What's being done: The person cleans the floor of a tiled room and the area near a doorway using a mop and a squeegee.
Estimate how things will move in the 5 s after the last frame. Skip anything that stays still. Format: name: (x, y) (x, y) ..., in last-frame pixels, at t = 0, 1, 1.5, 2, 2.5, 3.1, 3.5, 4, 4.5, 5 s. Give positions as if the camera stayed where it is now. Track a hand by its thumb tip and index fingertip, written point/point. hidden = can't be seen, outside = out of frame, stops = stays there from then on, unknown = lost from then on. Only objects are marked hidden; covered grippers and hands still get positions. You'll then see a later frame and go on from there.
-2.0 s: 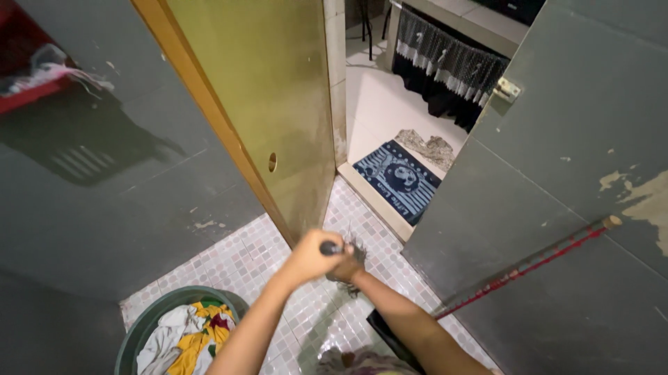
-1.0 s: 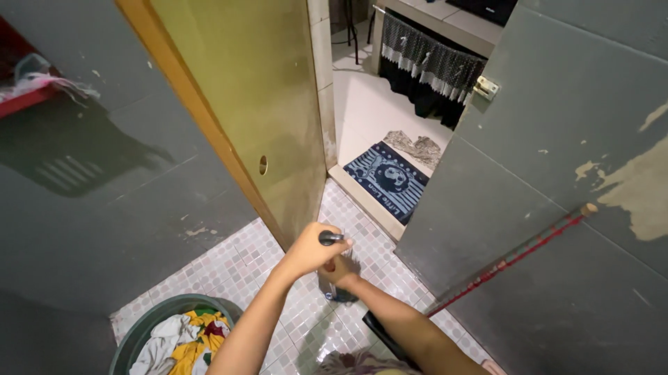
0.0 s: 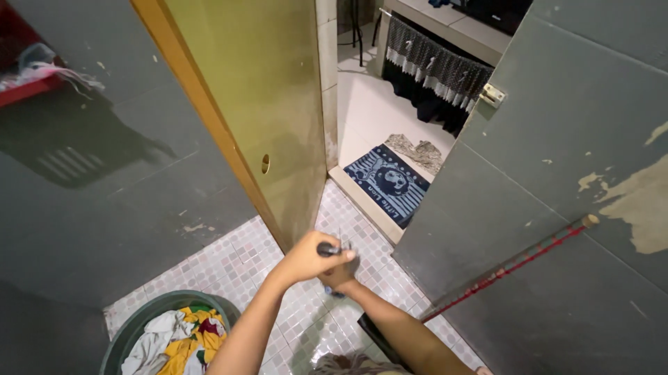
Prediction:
string mop with red handle: (333, 269) (333, 269) (342, 246) (340, 262) (343, 253) (343, 267) (342, 256) (350, 263) (328, 266) (316, 308)
left hand: (352, 256)/(325, 262) (351, 244)/(329, 258) (360, 286)/(342, 285) (351, 267)/(343, 216) (361, 287)/(354, 252) (347, 272)/(333, 272) (350, 299)/(337, 304) (327, 286)/(309, 289) (329, 324)/(319, 324) (269, 301)/(247, 311)
right hand: (314, 267)/(315, 256) (320, 265)/(324, 259) (326, 264)/(330, 256) (321, 275)/(322, 257) (327, 276)/(327, 260) (323, 278)/(322, 272) (329, 278)/(334, 278) (324, 271)/(331, 276) (315, 286)/(323, 289) (283, 306)/(289, 312)

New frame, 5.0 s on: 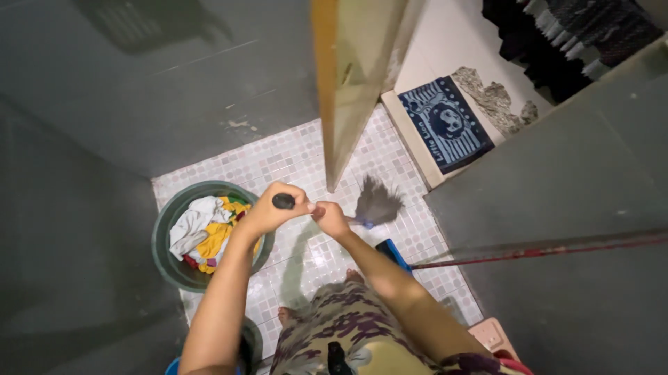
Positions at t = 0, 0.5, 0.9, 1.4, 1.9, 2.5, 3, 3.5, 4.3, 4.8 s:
string mop with red handle: (350, 220) (297, 197) (297, 208) (364, 185) (340, 187) (275, 187) (248, 193) (268, 188) (267, 198) (271, 182)
left hand: (312, 208)/(289, 211) (296, 251)/(291, 247) (269, 202)/(256, 211) (348, 253)/(338, 249) (358, 157)/(329, 171) (314, 242)/(315, 235) (246, 202)/(234, 212) (281, 225)/(274, 228) (271, 219)/(265, 215) (290, 244)/(282, 246)
right hand: (313, 207)/(317, 213) (288, 206)/(299, 212) (275, 214)/(275, 215) (351, 209)/(356, 203) (329, 190)/(337, 197) (281, 206)/(279, 196) (246, 217)/(243, 212) (267, 209)/(276, 211) (258, 220)/(248, 205) (277, 215)/(271, 198)

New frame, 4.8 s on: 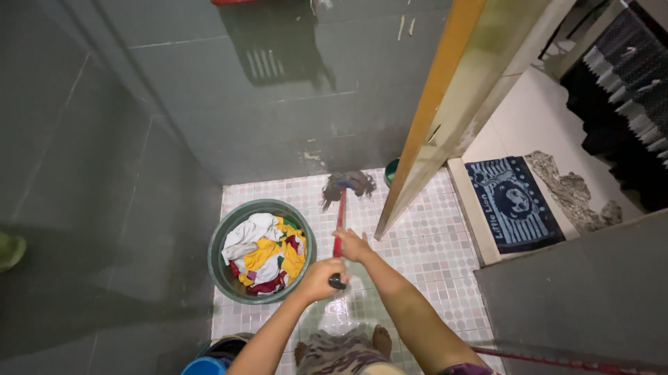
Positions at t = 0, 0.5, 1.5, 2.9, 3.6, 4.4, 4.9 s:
string mop with red handle: (340, 217) (335, 246) (330, 239) (332, 223) (338, 239) (332, 225) (335, 224)
left hand: (349, 277)/(341, 277) (349, 245)/(331, 246) (329, 250)/(323, 247) (344, 291)/(340, 290) (338, 256)/(331, 252) (337, 274)/(327, 271) (344, 286)/(343, 284)
right hand: (333, 250)/(332, 233) (315, 252)/(309, 240) (312, 248)/(310, 241) (322, 244)/(330, 246) (315, 251)/(311, 238) (318, 246)/(318, 236) (325, 245)/(329, 241)

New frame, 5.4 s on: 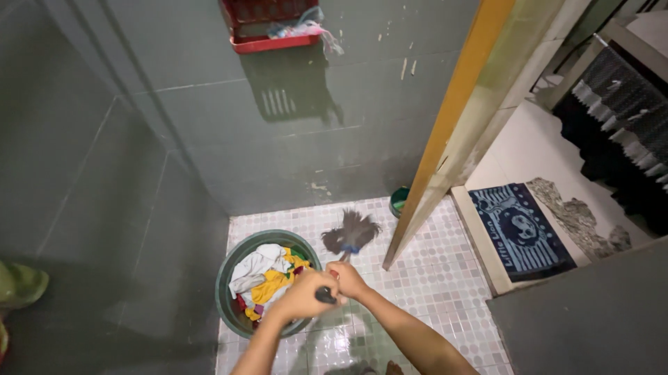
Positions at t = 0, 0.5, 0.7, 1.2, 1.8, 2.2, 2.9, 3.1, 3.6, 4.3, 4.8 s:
string mop with red handle: (343, 258) (358, 245) (359, 234) (357, 256) (350, 220) (297, 218) (349, 213) (371, 216) (371, 241) (418, 258) (456, 264)
left hand: (341, 303)/(326, 300) (371, 293)/(367, 293) (364, 292)/(353, 291) (361, 265)/(353, 262) (347, 265)/(342, 262) (317, 239)/(315, 239) (360, 244)/(351, 239) (354, 239)/(344, 245) (393, 215)/(379, 219) (446, 249)/(436, 251) (498, 213)/(492, 218)
right hand: (324, 279)/(327, 275) (348, 267)/(353, 267) (351, 265)/(349, 249) (339, 276)/(333, 267) (343, 240)/(344, 234) (295, 233)/(295, 232) (342, 234)/(348, 238) (351, 236)/(355, 241) (344, 255)/(342, 242) (404, 263)/(404, 259) (432, 257)/(434, 263)

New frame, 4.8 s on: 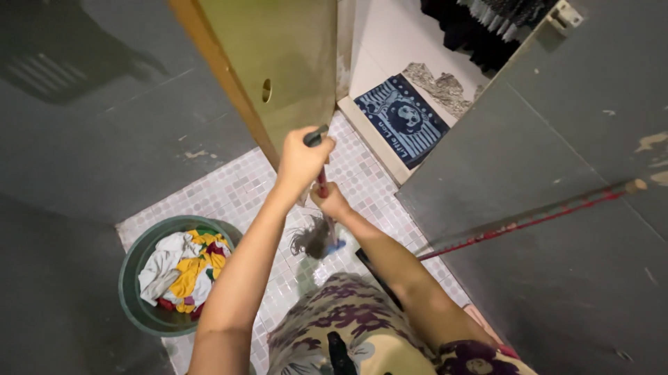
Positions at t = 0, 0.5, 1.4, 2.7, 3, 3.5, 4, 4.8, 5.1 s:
string mop with red handle: (325, 198) (363, 178) (339, 174) (354, 187) (347, 207) (365, 199) (346, 201) (362, 195) (376, 204)
left hand: (330, 140)/(327, 148) (370, 223)/(360, 219) (347, 235)/(345, 235) (364, 239)/(352, 241) (357, 217)/(342, 213) (362, 234)/(350, 231) (356, 204)/(341, 204) (367, 222)/(353, 221) (427, 177)/(419, 177)
right hand: (311, 192)/(316, 197) (352, 180)/(349, 187) (329, 200)/(332, 186) (339, 206)/(345, 206) (331, 214)/(325, 205) (351, 209)/(355, 209) (313, 210)/(315, 191) (350, 205)/(351, 206) (356, 188)/(358, 173)

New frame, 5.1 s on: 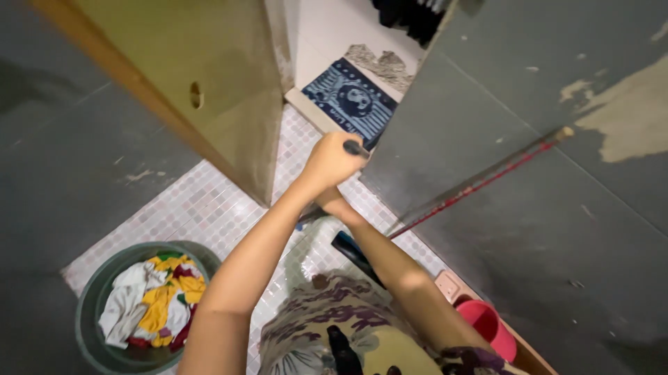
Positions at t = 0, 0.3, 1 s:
string mop with red handle: (326, 193) (369, 169) (367, 164)
blue squeegee with red handle: (461, 195) (461, 195) (438, 179)
left hand: (364, 157)/(357, 158) (445, 127)/(444, 122) (448, 117)/(446, 113)
right hand: (307, 181)/(307, 165) (380, 153)/(380, 147) (459, 141)/(468, 140)

